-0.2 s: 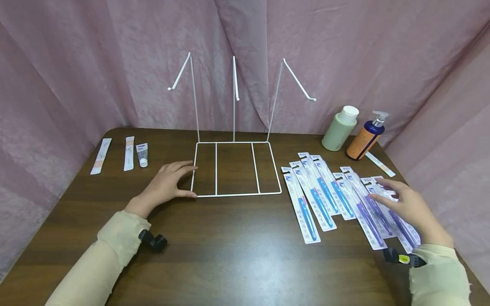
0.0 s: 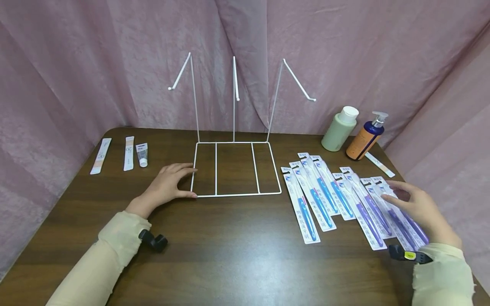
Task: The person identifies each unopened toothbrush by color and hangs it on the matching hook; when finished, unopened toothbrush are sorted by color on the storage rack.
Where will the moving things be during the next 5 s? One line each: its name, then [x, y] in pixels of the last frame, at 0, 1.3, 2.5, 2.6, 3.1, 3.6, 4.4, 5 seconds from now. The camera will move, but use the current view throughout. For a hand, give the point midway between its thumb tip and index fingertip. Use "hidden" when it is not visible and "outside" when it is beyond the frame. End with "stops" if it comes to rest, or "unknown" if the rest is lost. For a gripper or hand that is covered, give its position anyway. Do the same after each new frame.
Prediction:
purple toothbrush in blister pack: [403, 213] [402, 210] [382, 152] [376, 147] [335, 133] [318, 133] [297, 117] [287, 103]
right hand: [380, 190] [399, 209] [384, 155] [376, 151] [337, 140] [320, 141] [297, 123] [286, 110]

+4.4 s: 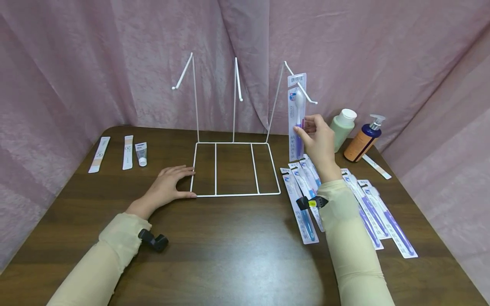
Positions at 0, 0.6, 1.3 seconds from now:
purple toothbrush in blister pack: [297, 117] [287, 104] [278, 96]
right hand: [296, 124] [285, 111] [280, 107]

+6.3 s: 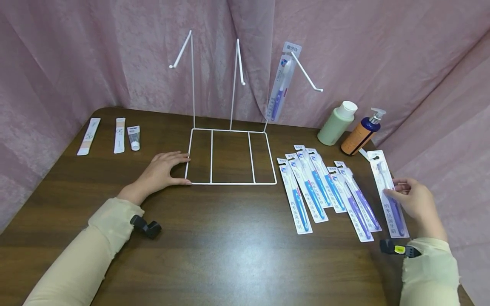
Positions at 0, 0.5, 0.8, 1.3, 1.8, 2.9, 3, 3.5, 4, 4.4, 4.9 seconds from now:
purple toothbrush in blister pack: [388, 194] [380, 163] [368, 150] [346, 135] [330, 128] [304, 117] [302, 116] [293, 105] [288, 95] [287, 91] [281, 86]
right hand: [385, 186] [380, 159] [369, 147] [348, 134] [332, 128] [303, 120] [300, 119] [292, 107] [288, 96] [286, 93] [297, 92]

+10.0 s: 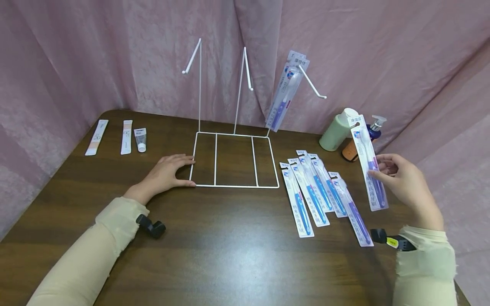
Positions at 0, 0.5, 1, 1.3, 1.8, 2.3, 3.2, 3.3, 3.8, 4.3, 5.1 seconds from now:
purple toothbrush in blister pack: [368, 162] [353, 137] [339, 131] [331, 130] [319, 132] [306, 124] [295, 110] [295, 109] [293, 103] [291, 98] [291, 98]
right hand: [369, 165] [353, 146] [338, 142] [332, 142] [321, 143] [306, 135] [293, 120] [292, 119] [291, 114] [298, 114] [328, 132]

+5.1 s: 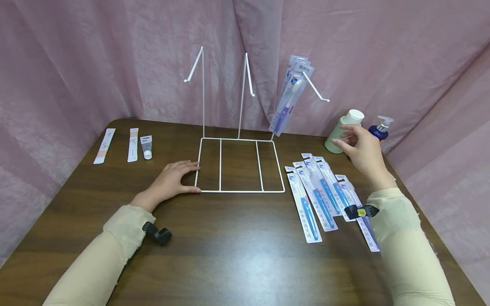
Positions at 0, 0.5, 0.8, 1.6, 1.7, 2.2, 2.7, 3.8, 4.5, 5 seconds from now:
purple toothbrush in blister pack: [359, 212] [359, 212] [359, 212] [359, 212] [359, 212] [357, 211] [358, 210] [365, 208] [366, 167] [359, 145]
right hand: [332, 133] [353, 157] [361, 173] [359, 206] [360, 210] [359, 216] [360, 214] [367, 211] [370, 175] [360, 159]

